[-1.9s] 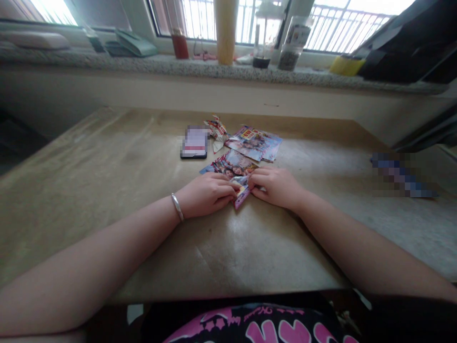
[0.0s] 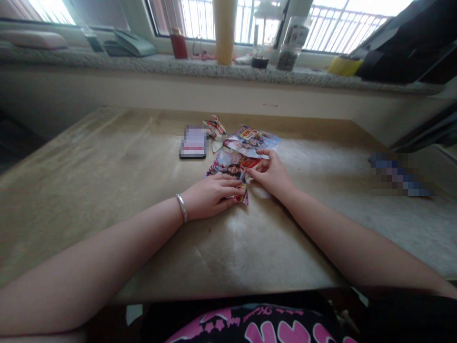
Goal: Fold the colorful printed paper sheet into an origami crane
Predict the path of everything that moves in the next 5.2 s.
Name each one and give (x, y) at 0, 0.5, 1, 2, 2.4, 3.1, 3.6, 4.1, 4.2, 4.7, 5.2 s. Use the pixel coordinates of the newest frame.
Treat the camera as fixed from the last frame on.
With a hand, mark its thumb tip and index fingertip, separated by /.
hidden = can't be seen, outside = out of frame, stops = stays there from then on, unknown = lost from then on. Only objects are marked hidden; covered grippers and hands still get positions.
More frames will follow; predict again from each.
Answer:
colorful printed origami paper sheet: (236, 173) (235, 174) (237, 174) (239, 177) (237, 172) (237, 177) (236, 178) (232, 176) (232, 176) (232, 172) (229, 166)
left hand: (238, 200)/(246, 196) (238, 201)/(246, 196) (238, 202)/(246, 194) (234, 201)/(243, 191) (235, 202)/(245, 188) (236, 210)/(241, 168) (233, 199)/(238, 158) (231, 188)/(232, 146) (233, 189)/(234, 147) (234, 189)/(233, 146) (235, 185)/(225, 139)
right hand: (245, 170)/(255, 156) (246, 173)/(248, 165) (247, 168)/(252, 158) (246, 177)/(248, 166) (246, 176)/(248, 172) (246, 179)/(249, 177) (243, 179)/(245, 179) (241, 176)/(244, 178) (241, 175)/(244, 178) (241, 171)/(252, 172) (241, 180)/(242, 176)

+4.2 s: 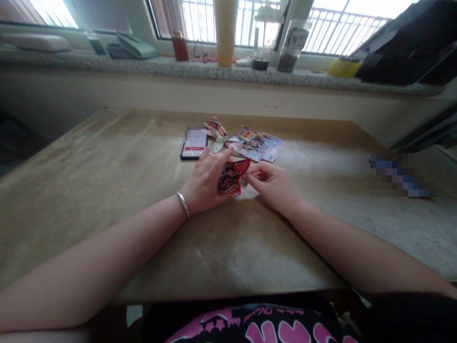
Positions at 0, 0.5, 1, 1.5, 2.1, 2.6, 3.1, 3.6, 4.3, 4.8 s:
colorful printed origami paper sheet: (233, 177) (233, 173) (230, 167) (230, 173) (230, 177) (230, 173) (239, 176) (239, 173) stops
left hand: (234, 190)/(235, 148) (235, 190)/(234, 147) (236, 185)/(226, 140) (232, 183)/(235, 151) (236, 186)/(239, 154) (236, 180)/(234, 171) (239, 179)/(237, 178) (240, 178)/(238, 178) (237, 174)/(235, 175) (235, 174)/(233, 178)
right hand: (242, 175)/(245, 179) (242, 172)/(253, 173) (242, 181)/(243, 177) (245, 178)/(246, 180) (240, 180)/(239, 178) (241, 180)/(240, 178) (242, 179)/(240, 176) (244, 179)/(243, 179) stops

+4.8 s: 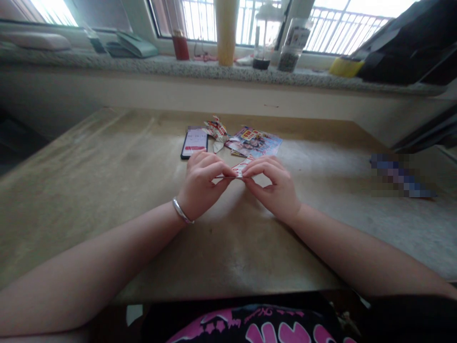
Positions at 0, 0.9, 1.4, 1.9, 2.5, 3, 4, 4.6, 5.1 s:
left hand: (236, 174)/(234, 177) (240, 180)/(235, 183) (237, 181)/(231, 187) (236, 180)/(230, 186) (235, 179)/(228, 183) (224, 169)/(226, 169) (230, 189)/(241, 166) (225, 188)/(230, 185) (217, 181)/(227, 174)
right hand: (244, 177)/(244, 181) (242, 180)/(240, 183) (242, 182)/(240, 183) (248, 179)/(245, 181) (253, 176)/(249, 179) (252, 174)/(249, 176) (249, 176)/(245, 162) (255, 176)/(251, 177) (250, 189)/(247, 192)

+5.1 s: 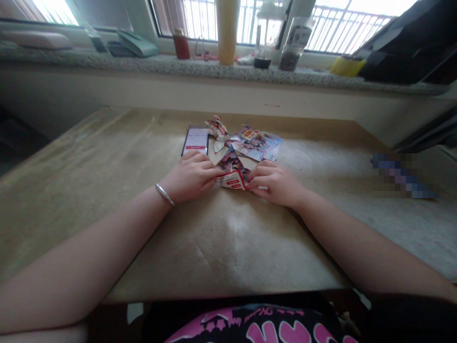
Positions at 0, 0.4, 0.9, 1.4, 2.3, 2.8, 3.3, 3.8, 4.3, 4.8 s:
left hand: (217, 179)/(227, 173) (228, 179)/(222, 185) (230, 192)/(238, 183) (232, 196)/(240, 187) (237, 198)/(237, 161) (239, 199)/(236, 161) (240, 198)/(237, 161) (235, 194)/(238, 177) (238, 198)/(241, 182) (238, 206)/(241, 166)
right hand: (250, 188)/(247, 190) (248, 190)/(245, 193) (246, 184)/(242, 186) (249, 176)/(248, 175) (247, 167)/(248, 163) (245, 165)/(247, 156) (242, 169)/(250, 169) (248, 166)/(253, 171) (251, 163)/(256, 170) (248, 166)/(252, 172)

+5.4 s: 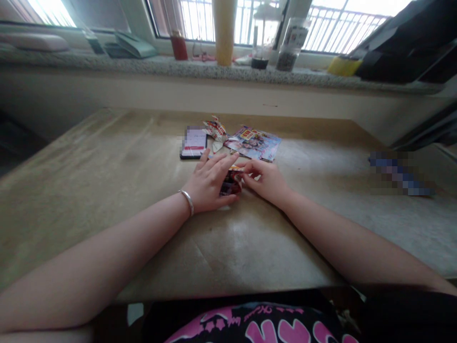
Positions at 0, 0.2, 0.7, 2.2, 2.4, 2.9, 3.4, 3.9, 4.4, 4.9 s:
colorful printed origami paper sheet: (231, 180) (231, 179) (231, 185) (232, 175) (230, 172) (229, 173) (235, 171) (234, 166) (237, 169) (237, 171)
left hand: (236, 197)/(239, 156) (238, 195)/(239, 156) (236, 197)/(241, 160) (233, 181)/(236, 161) (234, 176)/(233, 169) (237, 178)/(236, 166) (235, 176)/(233, 174) (232, 174)/(227, 162) (235, 175)/(233, 171) (236, 176)/(236, 175)
right hand: (242, 176)/(245, 178) (242, 175)/(243, 176) (241, 177)/(241, 176) (237, 182)/(234, 175) (239, 177)/(236, 173) (241, 180)/(237, 178) (241, 177)/(240, 175) (244, 173)/(243, 172) (243, 176)/(241, 174) (240, 177)/(239, 175)

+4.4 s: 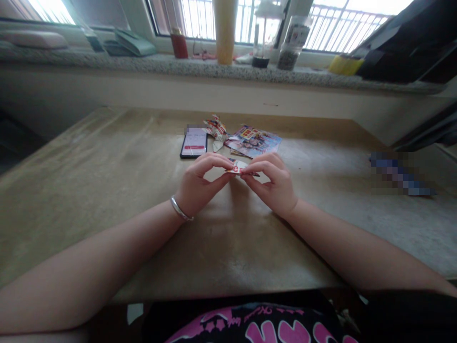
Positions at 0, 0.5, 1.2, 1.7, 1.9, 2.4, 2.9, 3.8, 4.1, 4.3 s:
left hand: (235, 175)/(234, 170) (236, 176)/(236, 174) (233, 175)/(232, 175) (233, 175)/(232, 177) (235, 178)/(233, 179) (234, 179)/(229, 183) (235, 179)/(231, 184) (234, 178)/(229, 182) (229, 176)/(225, 174) (224, 170)/(224, 170)
right hand: (243, 176)/(242, 174) (241, 177)/(240, 175) (241, 177)/(243, 176) (240, 177)/(241, 178) (238, 177)/(239, 180) (237, 180)/(236, 182) (243, 180)/(241, 182) (248, 177)/(246, 180) (249, 174)/(247, 176) (248, 173)/(247, 176)

